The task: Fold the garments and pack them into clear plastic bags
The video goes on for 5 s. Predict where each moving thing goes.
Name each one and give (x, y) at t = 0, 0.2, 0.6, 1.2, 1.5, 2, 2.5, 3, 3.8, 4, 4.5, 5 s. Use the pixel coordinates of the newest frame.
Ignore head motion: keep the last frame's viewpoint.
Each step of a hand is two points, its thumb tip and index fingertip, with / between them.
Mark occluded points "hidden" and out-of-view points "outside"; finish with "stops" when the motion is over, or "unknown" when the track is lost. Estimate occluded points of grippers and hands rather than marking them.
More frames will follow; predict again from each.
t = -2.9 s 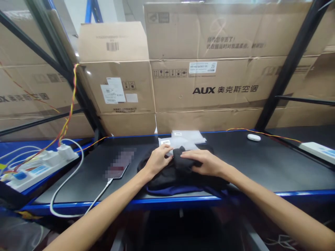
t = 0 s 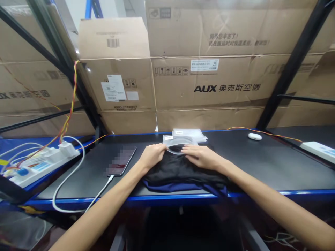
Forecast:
black garment: (177, 145) (180, 145) (178, 144) (179, 143) (179, 144) (183, 145) (183, 147) (182, 148) (158, 135) stops
clear plastic bag: (179, 144) (180, 144) (178, 145) (178, 144) (178, 144) (182, 146) (181, 148) (181, 149) (156, 136) stops
black garment: (180, 168) (180, 168) (180, 168) (180, 168) (180, 168) (180, 168) (180, 168) (180, 168) (180, 168) (180, 168) (180, 168) (184, 162)
left hand: (164, 150)/(168, 150) (162, 148)/(168, 144) (158, 148)/(163, 149) (184, 159)/(185, 155) (189, 157)/(188, 156) (175, 154)/(174, 156) (157, 152)/(158, 155) (172, 154)/(180, 147) (157, 137)/(158, 135) (166, 147)/(169, 140) (173, 168)/(177, 154) (171, 149)/(172, 146)
right hand: (188, 156)/(181, 151) (198, 151)/(191, 146) (198, 154)/(192, 151) (195, 154)/(192, 156) (194, 156)/(191, 158) (200, 158)/(196, 159) (204, 159)/(201, 160) (199, 158)/(194, 157) (197, 164)/(190, 158) (195, 163)/(189, 155) (193, 168)/(186, 154) (201, 148)/(195, 146)

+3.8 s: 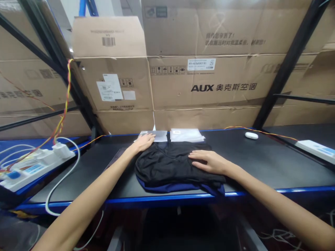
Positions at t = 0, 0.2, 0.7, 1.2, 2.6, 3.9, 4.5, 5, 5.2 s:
black garment: (177, 164) (177, 164) (177, 164) (180, 163) (181, 164) (176, 159) (168, 160) (175, 159) (187, 161)
left hand: (154, 138)/(156, 135) (164, 147)/(167, 141) (171, 168)/(175, 155) (169, 149)/(170, 146) (161, 158)/(166, 155) (150, 155)/(145, 153) (147, 155)/(141, 157) (167, 144)/(168, 142) (186, 159)/(188, 157)
right hand: (195, 164)/(188, 158) (193, 163)/(186, 155) (191, 168)/(184, 155) (198, 148)/(193, 146) (210, 163)/(204, 157) (209, 156)/(211, 153) (175, 177)/(168, 164) (194, 167)/(189, 155) (203, 163)/(199, 154)

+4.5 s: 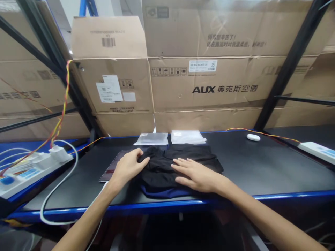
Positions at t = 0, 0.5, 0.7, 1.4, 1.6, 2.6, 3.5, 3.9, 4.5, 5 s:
black garment: (173, 165) (181, 164) (191, 165) (185, 164) (184, 163) (210, 165) (199, 168) stops
clear plastic bag: (187, 137) (187, 137) (187, 137) (187, 137) (187, 137) (187, 137) (187, 137) (187, 137) (180, 144) (176, 147)
left hand: (148, 158)/(141, 160) (168, 147)/(169, 144) (188, 162)/(190, 160) (173, 157)/(162, 164) (171, 162)/(165, 162) (212, 178)/(213, 163) (174, 160)/(174, 152) (180, 152)/(180, 144) (168, 158)/(179, 155) (173, 155)/(171, 159)
right hand: (177, 182)/(170, 167) (197, 170)/(191, 158) (206, 166)/(201, 157) (207, 167)/(202, 158) (208, 168)/(202, 159) (225, 164)/(218, 158) (202, 177)/(192, 160) (202, 177)/(192, 160) (208, 175)/(191, 160) (206, 172)/(193, 164)

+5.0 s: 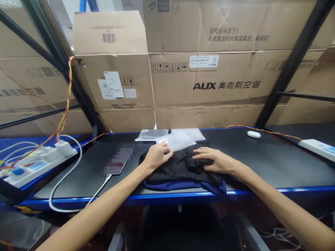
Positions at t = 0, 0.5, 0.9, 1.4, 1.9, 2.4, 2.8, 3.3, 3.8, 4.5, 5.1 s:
black garment: (196, 163) (192, 157) (183, 158) (181, 153) (181, 152) (180, 144) (181, 143) stops
left hand: (173, 151)/(171, 154) (170, 151)/(172, 148) (172, 152)/(177, 150) (173, 152)/(174, 152) (172, 153)/(174, 152) (172, 153)/(174, 153) (171, 153)/(173, 152) (171, 153)/(173, 152) (170, 152)/(172, 152) (169, 153)/(172, 152) (165, 150)/(169, 149)
right hand: (205, 167)/(192, 159) (201, 162)/(190, 156) (190, 165)/(178, 156) (185, 155)/(177, 152) (183, 162)/(177, 148) (178, 152)/(176, 153) (186, 156)/(178, 148) (181, 150)/(178, 148) (182, 156)/(180, 152) (184, 157)/(183, 148) (197, 165)/(189, 161)

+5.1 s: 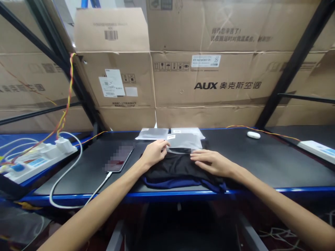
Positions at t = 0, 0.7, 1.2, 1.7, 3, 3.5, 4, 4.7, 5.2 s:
black garment: (183, 141) (184, 141) (185, 139) (185, 139) (189, 145) (162, 125) (158, 130) (154, 129) (154, 129)
clear plastic bag: (183, 142) (183, 142) (183, 141) (183, 141) (188, 146) (160, 125) (155, 130) stops
left hand: (165, 149)/(170, 148) (181, 153)/(182, 151) (181, 149)/(182, 151) (192, 157)/(191, 156) (176, 152)/(186, 144) (154, 132)/(160, 125) (161, 140)/(162, 131) (174, 165)/(178, 151) (171, 141)/(173, 138)
right hand: (197, 164)/(190, 160) (199, 156)/(192, 155) (198, 154)/(193, 155) (198, 156)/(193, 156) (205, 157)/(199, 157) (200, 159)/(196, 159) (198, 157)/(192, 155) (190, 166)/(183, 152) (196, 143)/(193, 143)

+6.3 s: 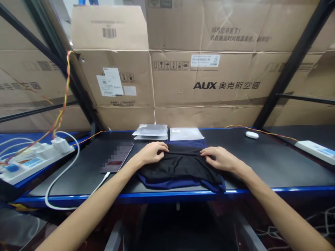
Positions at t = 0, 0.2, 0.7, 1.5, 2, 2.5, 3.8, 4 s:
black garment: (180, 164) (180, 163) (181, 164) (180, 157) (178, 156) (171, 155) (192, 157) (191, 156)
left hand: (162, 153)/(169, 154) (166, 153)/(169, 149) (159, 187)/(160, 175) (162, 148)/(159, 149) (155, 148)/(147, 148) (150, 157)/(137, 157) (185, 167)/(187, 164) (182, 152)/(180, 153)
right hand: (207, 158)/(200, 157) (205, 158)/(200, 158) (212, 186)/(208, 175) (209, 154)/(210, 154) (206, 151)/(207, 153) (174, 165)/(169, 155) (203, 160)/(197, 152) (203, 160)/(197, 152)

